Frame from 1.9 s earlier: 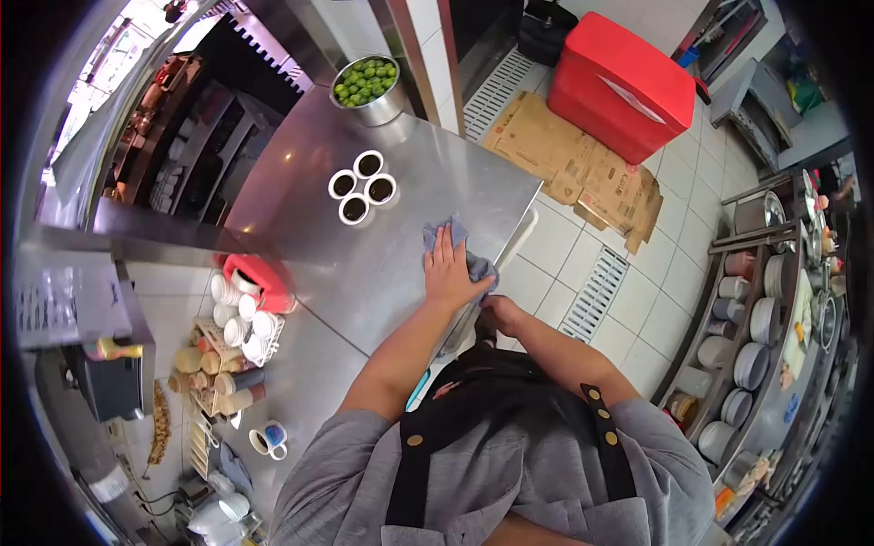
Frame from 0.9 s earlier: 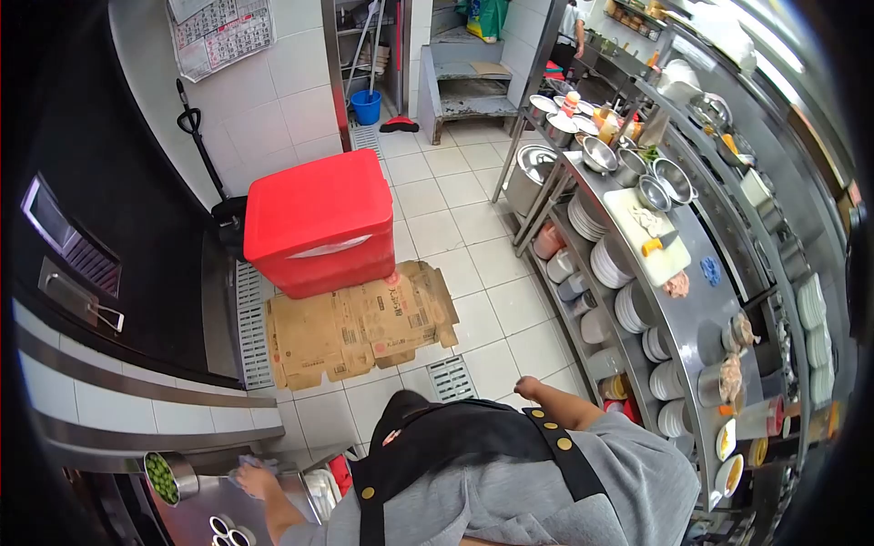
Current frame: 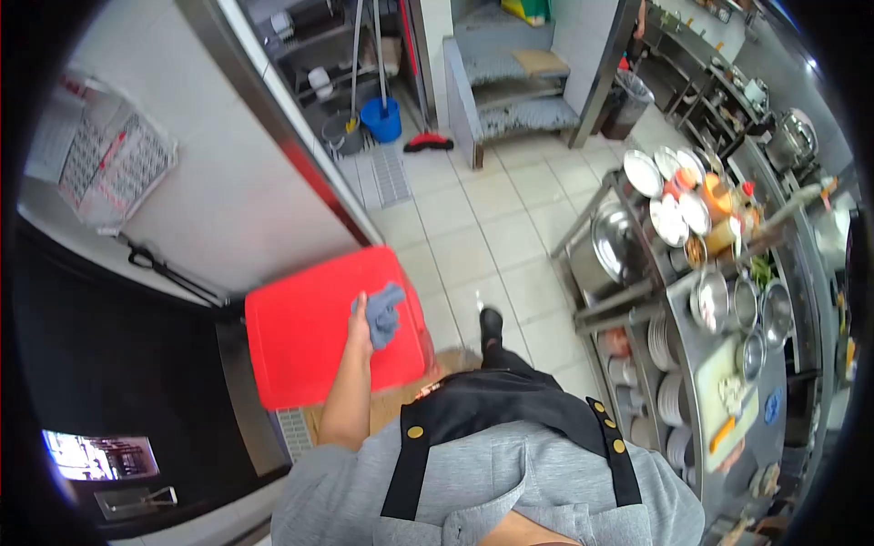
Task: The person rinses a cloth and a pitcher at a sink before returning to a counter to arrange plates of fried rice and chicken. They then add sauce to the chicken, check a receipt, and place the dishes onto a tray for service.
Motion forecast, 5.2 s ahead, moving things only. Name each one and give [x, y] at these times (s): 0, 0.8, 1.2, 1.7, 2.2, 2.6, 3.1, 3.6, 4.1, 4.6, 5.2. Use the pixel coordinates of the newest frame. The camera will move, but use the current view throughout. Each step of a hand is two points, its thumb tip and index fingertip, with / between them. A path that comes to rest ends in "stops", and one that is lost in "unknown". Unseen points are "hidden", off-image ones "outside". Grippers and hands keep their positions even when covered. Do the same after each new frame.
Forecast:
blue-grey cloth: [381, 314] [384, 227] [357, 124] [302, 104] [234, 126] [201, 136] [172, 169] [124, 184] [118, 179] [112, 161] [128, 168]
white plastic pitcher (cut jug): hidden [183, 121] [183, 121] [183, 121] [183, 121] [183, 121] [183, 121] [196, 131] [211, 121] [170, 121] [170, 121]
left hand: [361, 294]/[388, 293] [381, 208]/[375, 221] [352, 115]/[350, 132] [287, 101]/[292, 111] [226, 126]/[230, 134] [193, 138]/[197, 142] [162, 174]/[168, 176] [122, 183]/[123, 186] [115, 179]/[116, 180] [115, 162]/[112, 161] [130, 169]/[131, 169]
right hand: [564, 405]/[567, 406] [525, 180]/[524, 180] [497, 138]/[497, 140] [396, 79]/[396, 80] [283, 88]/[282, 92] [208, 93]/[207, 96] [174, 115]/[173, 116] [185, 132]/[186, 133] [217, 108]/[219, 109] [181, 131]/[184, 122] [161, 142]/[165, 139]

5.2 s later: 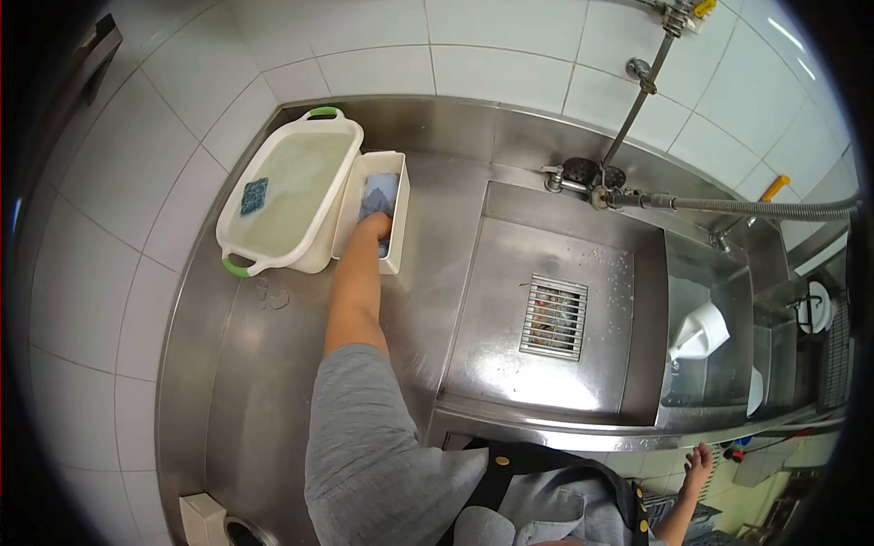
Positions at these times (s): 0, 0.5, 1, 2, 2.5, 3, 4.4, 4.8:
blue-grey cloth: [376, 209] [414, 163] [582, 323] [600, 339] [590, 350] [585, 350] [567, 351] [596, 372]
left hand: [387, 221]/[384, 217] [409, 123]/[405, 100] [558, 268]/[558, 235] [602, 327]/[594, 323] [612, 310]/[596, 316] [631, 343]/[622, 349] [614, 339]/[602, 348] [607, 337]/[610, 333]
right hand: [697, 451]/[700, 444] [646, 340]/[645, 327] [605, 313]/[601, 307] [581, 323]/[576, 328] [597, 353]/[592, 339] [596, 321]/[580, 330] [585, 335]/[571, 341] [604, 337]/[589, 344]

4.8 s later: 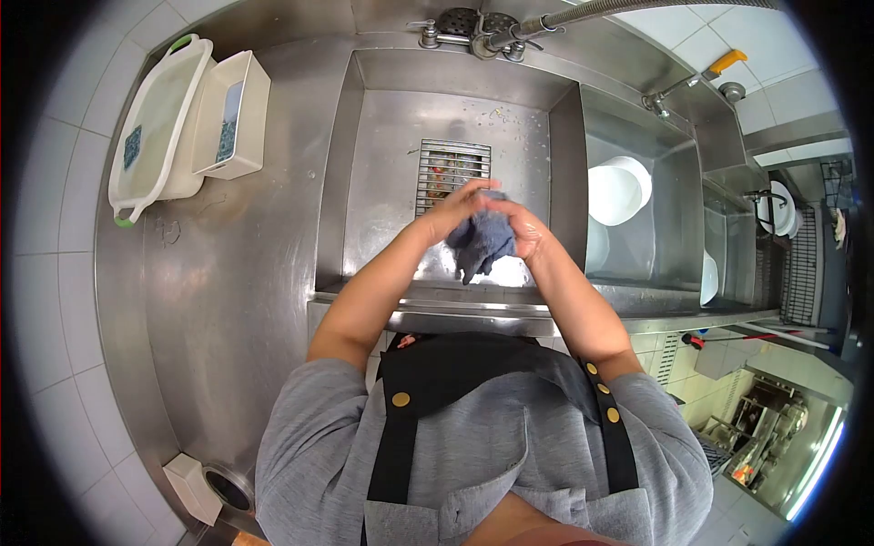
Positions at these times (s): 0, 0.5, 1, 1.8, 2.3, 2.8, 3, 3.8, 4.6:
blue-grey cloth: [482, 239] [476, 208] [480, 206] [467, 210] [471, 240] [464, 224] [468, 227] [485, 209] [464, 213]
left hand: [484, 195]/[497, 191] [478, 178]/[481, 183] [499, 199]/[476, 198] [491, 184]/[492, 188] [498, 194]/[485, 199] [499, 200]/[495, 200] [470, 160]/[464, 172] [480, 182]/[488, 184] [474, 175]/[457, 170]
right hand: [488, 196]/[472, 206] [490, 196]/[468, 198] [485, 194]/[471, 204] [501, 184]/[477, 192] [476, 190]/[464, 201] [471, 201]/[460, 209] [481, 208]/[471, 204] [517, 197]/[480, 201] [471, 191]/[458, 197]

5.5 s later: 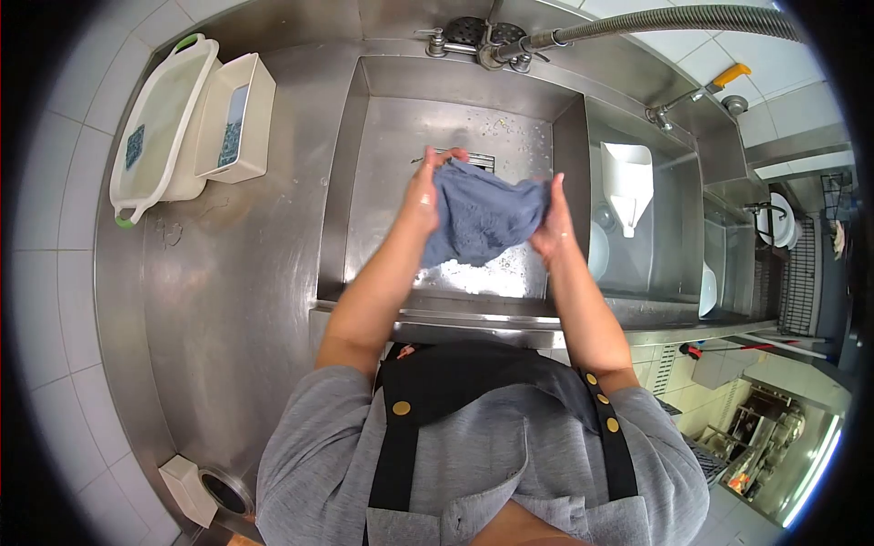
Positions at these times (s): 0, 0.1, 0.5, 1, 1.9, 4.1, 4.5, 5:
blue-grey cloth: [481, 214] [498, 218] [482, 246] [491, 212] [457, 225] [541, 216] [538, 233] [525, 242]
white plastic pitcher (cut jug): [627, 184] [627, 184] [627, 184] [627, 184] [627, 184] [651, 228] [652, 231] [649, 239]
left hand: [464, 168]/[472, 176] [496, 184]/[500, 190] [497, 180]/[491, 184] [469, 188]/[473, 182] [450, 191]/[446, 188] [549, 220]/[549, 213] [541, 243]/[549, 229] [533, 237]/[516, 243]
right hand: [554, 175]/[529, 181] [530, 187]/[507, 196] [490, 198]/[465, 208] [548, 196]/[510, 196] [462, 215]/[456, 215] [676, 219]/[668, 232] [682, 228]/[674, 241] [650, 234]/[650, 246]

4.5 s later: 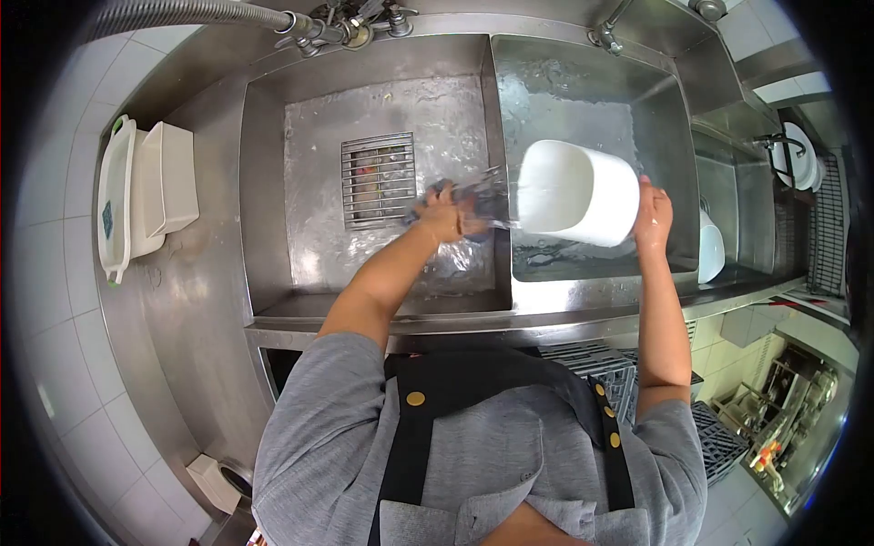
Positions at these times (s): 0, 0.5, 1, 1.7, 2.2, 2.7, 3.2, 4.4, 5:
blue-grey cloth: [462, 210] [447, 224] [440, 241] [414, 237] [263, 200] [421, 216] [409, 260] [427, 222] [423, 245]
white plastic pitcher (cut jug): [579, 194] [589, 203] [586, 199] [581, 194] [460, 194] [408, 216] [425, 225] [421, 219] [441, 211]
left hand: [465, 222]/[476, 203] [453, 216]/[439, 226] [431, 247]/[437, 234] [393, 221]/[396, 219] [106, 127]/[185, 76] [429, 240]/[447, 225] [416, 256]/[421, 246] [408, 256]/[419, 247] [424, 221]/[445, 217]
right hand: [641, 180]/[636, 198] [611, 189]/[616, 204] [547, 187]/[559, 196] [644, 197]/[624, 201] [546, 173]/[515, 184] [483, 188]/[462, 203] [498, 190]/[476, 211] [499, 194]/[476, 208] [523, 186]/[495, 207]

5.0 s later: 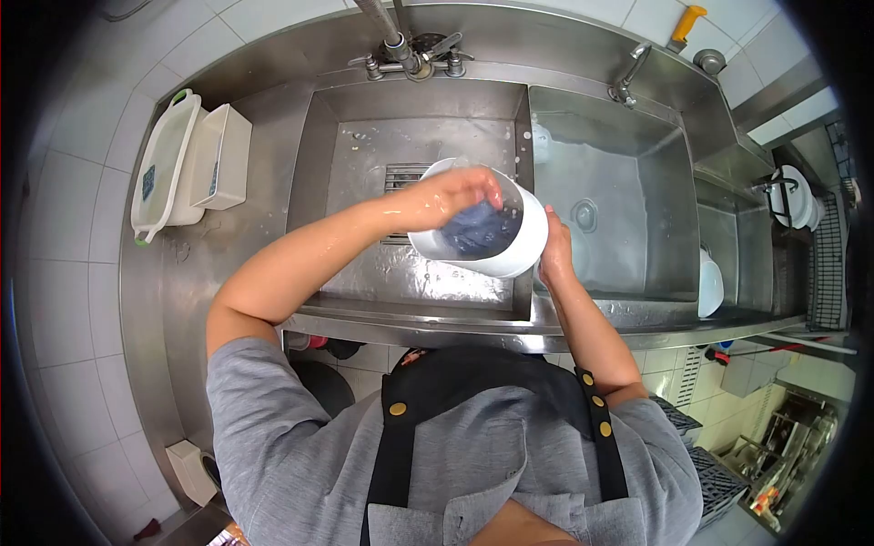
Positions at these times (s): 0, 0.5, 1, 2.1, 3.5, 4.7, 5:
blue-grey cloth: [475, 228] [488, 233] [392, 161] [451, 181] [498, 223] [455, 209] [456, 214]
white plastic pitcher (cut jug): [482, 218] [476, 225] [528, 192] [615, 227] [591, 214] [566, 182] [566, 182]
left hand: [478, 209]/[495, 208] [501, 230]/[501, 226] [361, 122]/[358, 112] [441, 155]/[455, 147] [507, 222]/[503, 215] [438, 177]/[456, 180] [435, 190]/[433, 173]
right hand: [550, 204]/[525, 221] [544, 204]/[525, 224] [597, 178]/[580, 203] [612, 210]/[633, 226] [650, 190]/[643, 213] [447, 199]/[453, 182] [461, 186]/[454, 179]

